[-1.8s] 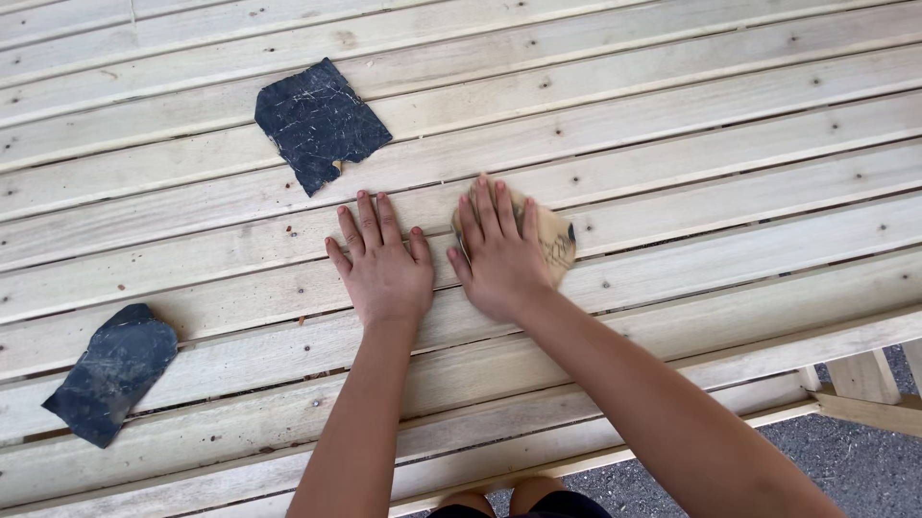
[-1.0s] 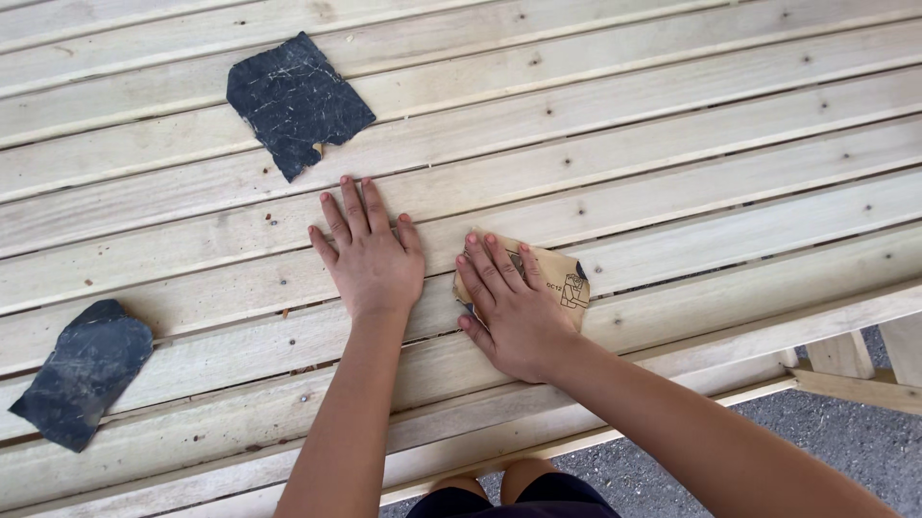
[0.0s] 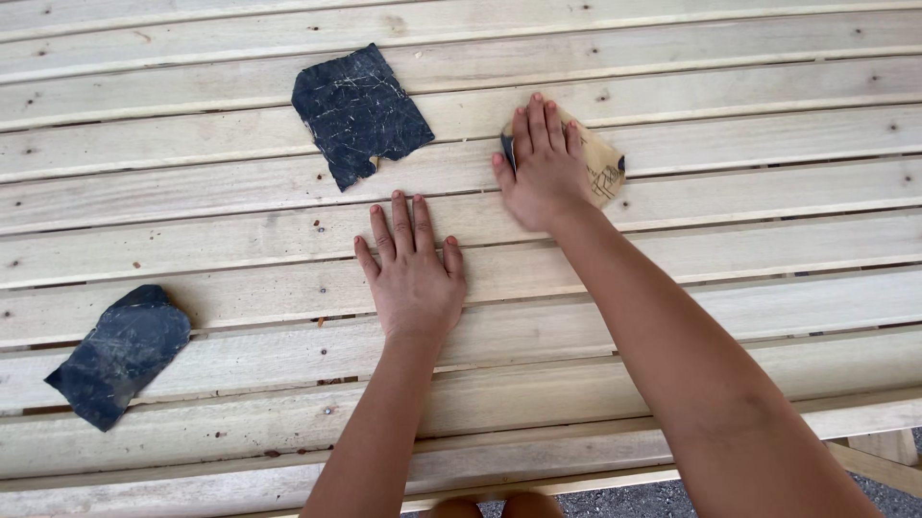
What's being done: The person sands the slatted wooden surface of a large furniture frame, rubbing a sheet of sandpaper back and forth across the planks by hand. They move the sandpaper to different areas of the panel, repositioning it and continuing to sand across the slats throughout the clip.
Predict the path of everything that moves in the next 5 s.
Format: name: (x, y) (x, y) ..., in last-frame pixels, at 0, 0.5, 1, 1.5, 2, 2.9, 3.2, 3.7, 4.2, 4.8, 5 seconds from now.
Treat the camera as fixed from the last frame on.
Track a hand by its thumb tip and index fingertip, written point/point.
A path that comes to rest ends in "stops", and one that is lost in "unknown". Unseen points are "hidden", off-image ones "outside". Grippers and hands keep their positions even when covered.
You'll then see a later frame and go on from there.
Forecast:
tan-backed sandpaper sheet: (565, 158) (562, 270) (550, 316) (515, 205) (514, 215) (498, 182) (489, 335) (475, 243) (451, 183) (423, 272) (408, 220)
torn square black sandpaper: (360, 115) (360, 115) (360, 115) (360, 115) (360, 115) (360, 115) (360, 115) (360, 115) (335, 101) (281, 130) (281, 130)
left hand: (448, 239)/(413, 195) (447, 241)/(412, 197) (444, 240)/(411, 196) (440, 242)/(412, 201) (435, 240)/(414, 204) (335, 256)/(304, 215) (338, 258)/(306, 214) (339, 261)/(308, 218) (344, 261)/(313, 217) (322, 281)/(301, 235) (318, 281)/(301, 237)
right hand: (495, 157)/(521, 109) (487, 284)/(499, 224) (477, 336)/(491, 270) (444, 202)/(470, 151) (443, 215)/(464, 160) (424, 172)/(453, 124) (411, 354)/(422, 286) (399, 238)/(429, 185) (375, 175)/(408, 126) (346, 281)/(371, 220) (329, 216)/(363, 163)

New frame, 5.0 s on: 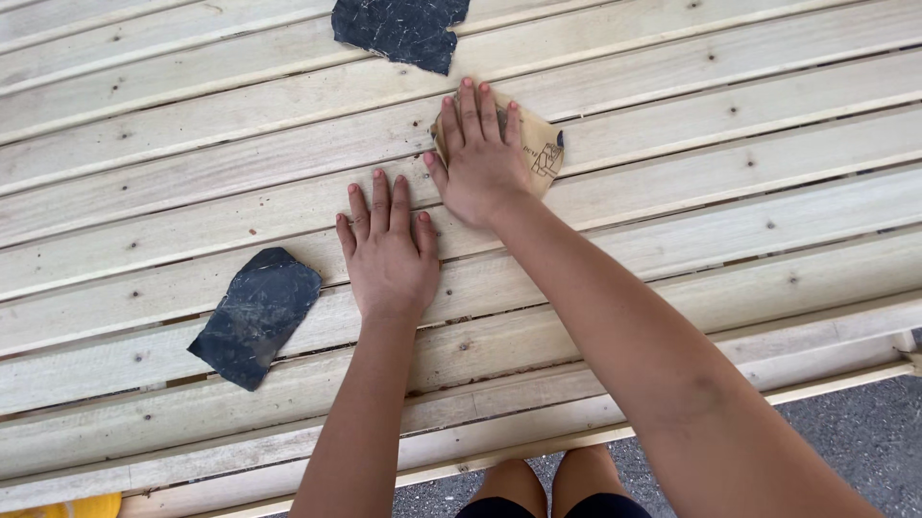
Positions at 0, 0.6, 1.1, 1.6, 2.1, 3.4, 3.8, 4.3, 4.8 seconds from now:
tan-backed sandpaper sheet: (501, 147) (482, 138) (511, 190) (531, 269) (517, 235) (675, 147) (479, 203) (711, 167) (514, 199)
left hand: (422, 217)/(397, 178) (417, 214)/(400, 180) (420, 211)/(400, 178) (421, 207)/(400, 172) (422, 211)/(403, 175) (416, 209)/(390, 177) (404, 208)/(384, 176) (471, 203)/(432, 151) (524, 207)/(490, 202)
right hand: (425, 151)/(449, 95) (409, 154)/(429, 100) (436, 216)/(446, 152) (461, 311)/(467, 242) (447, 252)/(456, 187) (597, 132)/(629, 76) (419, 220)/(422, 159) (638, 145)/(664, 96) (641, 164)/(606, 152)

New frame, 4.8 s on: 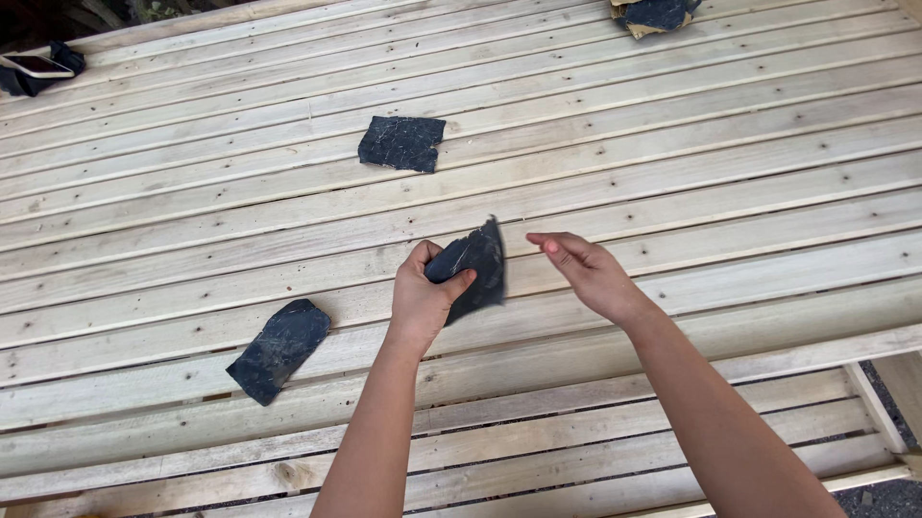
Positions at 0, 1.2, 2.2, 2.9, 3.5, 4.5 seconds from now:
tan-backed sandpaper sheet: (468, 269) (555, 344) (414, 380) (480, 368) (481, 364) (456, 319)
left hand: (475, 274)/(452, 270) (612, 376)/(606, 350) (476, 386)/(462, 354) (527, 398)/(523, 380) (514, 384)/(497, 395) (500, 326)/(481, 290)
right hand: (547, 246)/(533, 241) (646, 307)/(646, 304) (655, 306)/(658, 310) (647, 311)/(654, 316) (655, 306)/(657, 309) (646, 304)/(650, 308)

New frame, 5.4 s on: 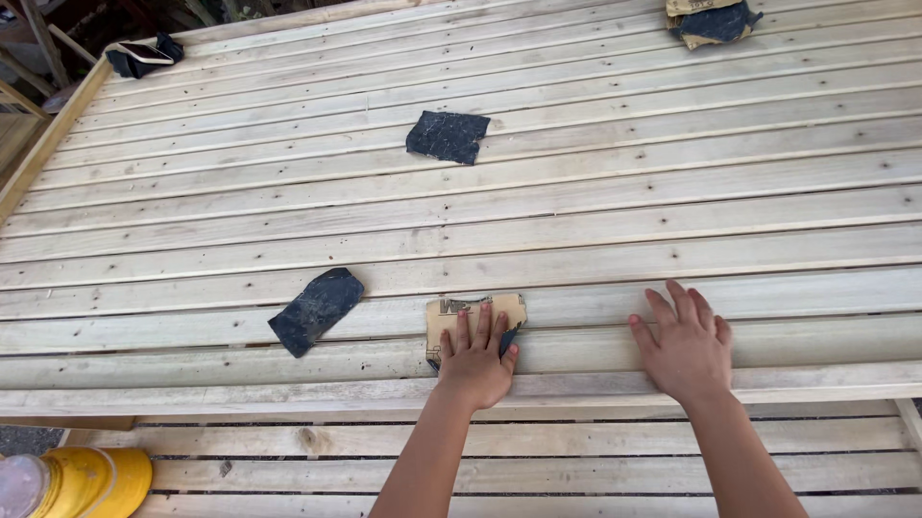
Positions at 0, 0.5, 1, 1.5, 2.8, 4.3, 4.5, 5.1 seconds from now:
tan-backed sandpaper sheet: (474, 327) (472, 319) (478, 294) (481, 270) (479, 238) (483, 306) (473, 252) (475, 254)
left hand: (516, 342)/(504, 307) (524, 337)/(507, 296) (530, 297)/(517, 259) (530, 279)/(522, 248) (526, 239)/(516, 211) (531, 315)/(528, 281) (516, 251)/(510, 224) (522, 258)/(514, 231)
right hand: (630, 323)/(648, 292) (566, 313)/(588, 271) (548, 284)/(566, 245) (550, 277)/(564, 243) (559, 273)/(567, 244) stops

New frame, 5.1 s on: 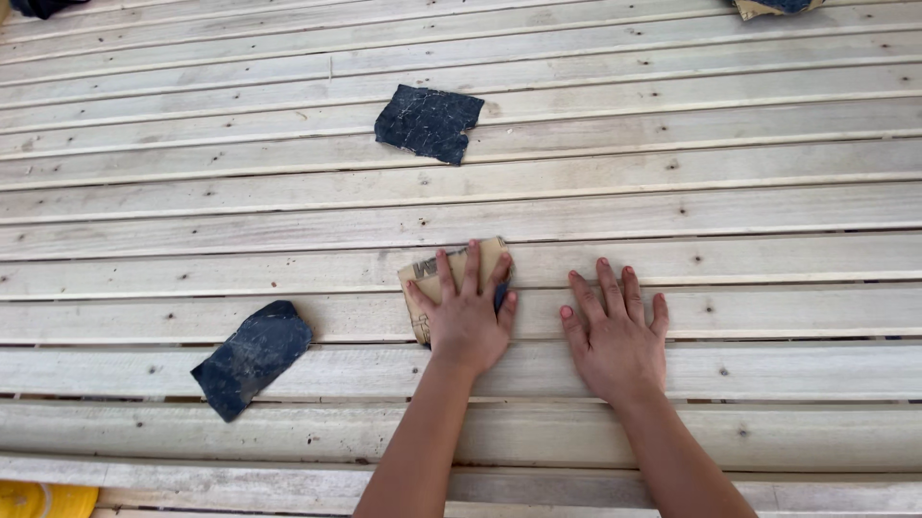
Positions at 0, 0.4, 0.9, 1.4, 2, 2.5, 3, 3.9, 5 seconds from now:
tan-backed sandpaper sheet: (455, 288) (475, 341) (473, 245) (498, 255) (450, 284) (458, 368) (490, 275) (551, 291) (493, 323)
left hand: (513, 298)/(505, 258) (531, 352)/(525, 297) (531, 250)/(524, 213) (555, 259)/(550, 221) (506, 292)/(499, 250) (515, 383)/(515, 332) (531, 305)/(534, 288) (444, 314)/(430, 273) (426, 286)/(412, 252)
right hand: (565, 312)/(574, 273) (568, 306)/(575, 270) (570, 307)/(580, 273) (571, 306)/(581, 272) (570, 306)/(582, 270) (574, 301)/(585, 265) (561, 320)/(582, 257) (484, 314)/(532, 268) (444, 365)/(443, 306)

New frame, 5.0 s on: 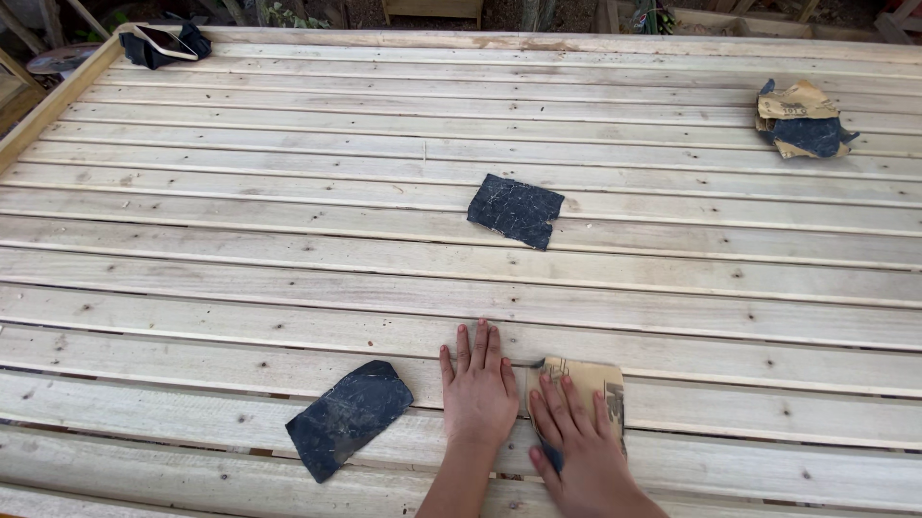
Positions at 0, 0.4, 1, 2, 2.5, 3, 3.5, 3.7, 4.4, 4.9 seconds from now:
tan-backed sandpaper sheet: (579, 407) (551, 278) (559, 290) (618, 356) (614, 260) (652, 379) (654, 379) (663, 387) (697, 383) (699, 340)
left hand: (506, 362)/(490, 327) (506, 361)/(490, 326) (507, 344)/(493, 310) (539, 345)/(516, 307) (567, 325)/(544, 284) (576, 326)/(561, 292) (574, 324)/(557, 288) (580, 324)/(561, 288) (623, 334)/(603, 296) (630, 320)/(604, 283)
right hand: (526, 444)/(530, 385) (503, 295)/(509, 259) (514, 314)/(518, 277) (583, 389)/(580, 338) (573, 283)/(577, 253) (606, 418)/(607, 363) (604, 415)/(600, 362) (614, 421)/(619, 368) (648, 416)/(648, 360) (657, 371)/(660, 324)

